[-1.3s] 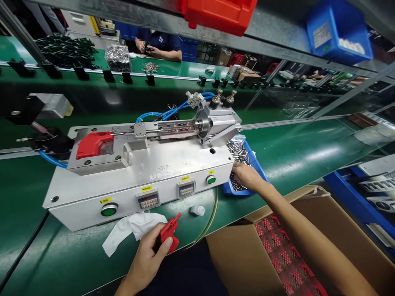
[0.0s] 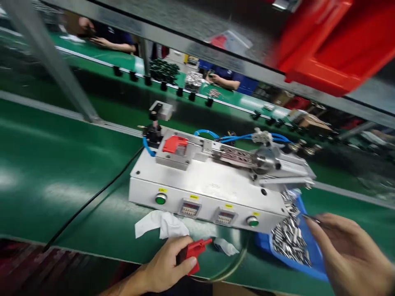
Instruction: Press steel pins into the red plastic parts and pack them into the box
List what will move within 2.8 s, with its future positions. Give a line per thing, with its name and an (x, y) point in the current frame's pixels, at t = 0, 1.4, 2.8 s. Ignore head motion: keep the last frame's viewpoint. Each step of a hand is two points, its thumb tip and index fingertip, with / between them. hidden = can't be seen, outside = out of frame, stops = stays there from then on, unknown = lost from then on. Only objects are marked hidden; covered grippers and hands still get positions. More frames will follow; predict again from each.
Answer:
red plastic part: (194, 253) (199, 249) (185, 137)
steel pin: (312, 219) (191, 135) hidden
left hand: (195, 255)/(192, 254) (194, 257)/(189, 253) (176, 137)/(182, 135)
right hand: (300, 214)/(312, 214) (191, 137)/(187, 139) (272, 229)/(266, 226)

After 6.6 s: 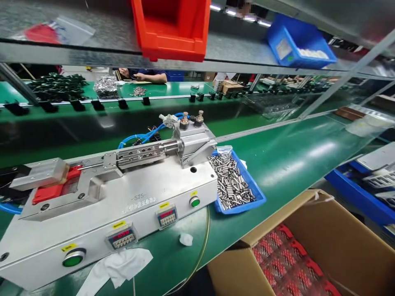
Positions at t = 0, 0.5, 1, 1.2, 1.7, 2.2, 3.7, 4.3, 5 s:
white glue bottle: (186, 239) (186, 239) (186, 239) (186, 239) (180, 246) (178, 249) (182, 246) (181, 246) (179, 251)
red plastic part: hidden hidden outside outside (130, 281) (135, 280) (136, 277) (138, 278) (136, 273)

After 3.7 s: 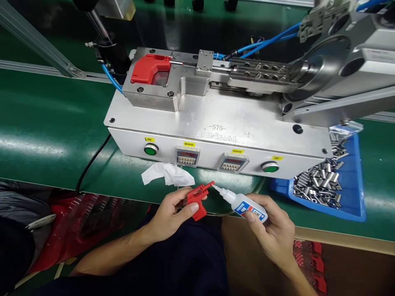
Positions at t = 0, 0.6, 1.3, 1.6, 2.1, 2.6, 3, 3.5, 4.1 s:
white glue bottle: (245, 206) (245, 206) (241, 209) (244, 210) (241, 210) (238, 206) (239, 203) (234, 198) (240, 204)
red plastic part: (197, 201) (197, 202) (197, 198) (198, 197) (197, 196) (193, 202) (193, 201) (180, 199) (173, 200)
left hand: (199, 202)/(207, 197) (199, 203)/(205, 200) (196, 201)/(203, 190) (192, 198)/(201, 184) (193, 199)/(201, 186) (194, 199)/(203, 200) (193, 196)/(202, 197) (181, 199)/(182, 190) (171, 200)/(174, 186)
right hand: (244, 203)/(242, 203) (244, 204)/(242, 203) (242, 208)/(240, 205) (243, 207)/(240, 205) (242, 208)/(239, 206) (240, 205)/(236, 200) (244, 204)/(240, 198) (230, 203)/(228, 193) (314, 180)/(311, 181)

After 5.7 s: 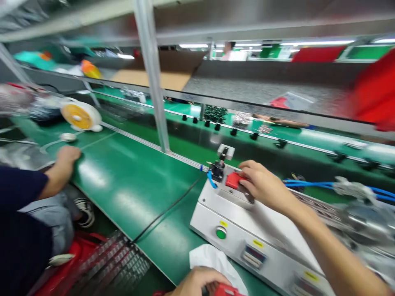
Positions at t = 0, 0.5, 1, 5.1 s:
red plastic part: (235, 180) (270, 230) (279, 239) hidden
red plastic part: (226, 290) (220, 250) (250, 184) hidden
left hand: outside/(227, 284) (221, 254)/(220, 230) (237, 184)/(242, 175) unknown
right hand: (240, 173)/(238, 178) (281, 227)/(270, 224) (321, 273)/(302, 253) outside

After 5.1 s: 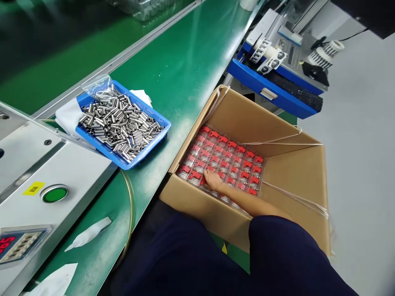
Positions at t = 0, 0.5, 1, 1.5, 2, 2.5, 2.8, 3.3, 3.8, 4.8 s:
white glue bottle: (90, 234) (90, 234) (90, 234) (90, 234) (81, 224) (82, 230) (82, 231) (79, 231) (74, 235) (64, 243)
red plastic part: hidden (208, 172) (141, 198) outside (30, 292) (34, 288) (40, 284) (37, 286) (41, 282) (43, 281)
right hand: (203, 182)/(204, 176) (202, 175)/(205, 172) (129, 210)/(131, 200) outside (63, 236)/(58, 233) (57, 246)/(60, 244) (57, 246)/(63, 242) (60, 242)/(64, 240) (58, 244)/(63, 242) (58, 245)/(60, 245)

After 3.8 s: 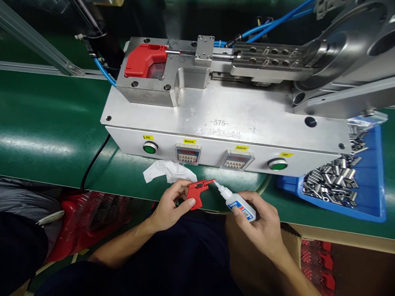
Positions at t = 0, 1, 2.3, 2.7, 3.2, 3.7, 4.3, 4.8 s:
white glue bottle: (238, 205) (236, 205) (234, 203) (233, 201) (235, 196) (238, 199) stops
red plastic part: (197, 193) (197, 194) (196, 194) (196, 194) (197, 199) (192, 193) (196, 192) (192, 186)
steel pin: hidden hidden hidden hidden hidden (332, 170) outside (166, 20)
left hand: (195, 198)/(195, 187) (195, 198)/(195, 187) (194, 199)/(194, 187) (194, 199)/(194, 187) (194, 201)/(195, 190) (190, 195)/(191, 184) (192, 194)/(196, 185) (189, 193)/(194, 182)
right hand: (235, 201)/(235, 203) (234, 202)/(233, 203) (232, 201)/(231, 200) (233, 200)/(231, 199) (238, 200)/(234, 190) (335, 173)/(326, 175) outside (178, 15)/(171, 27)

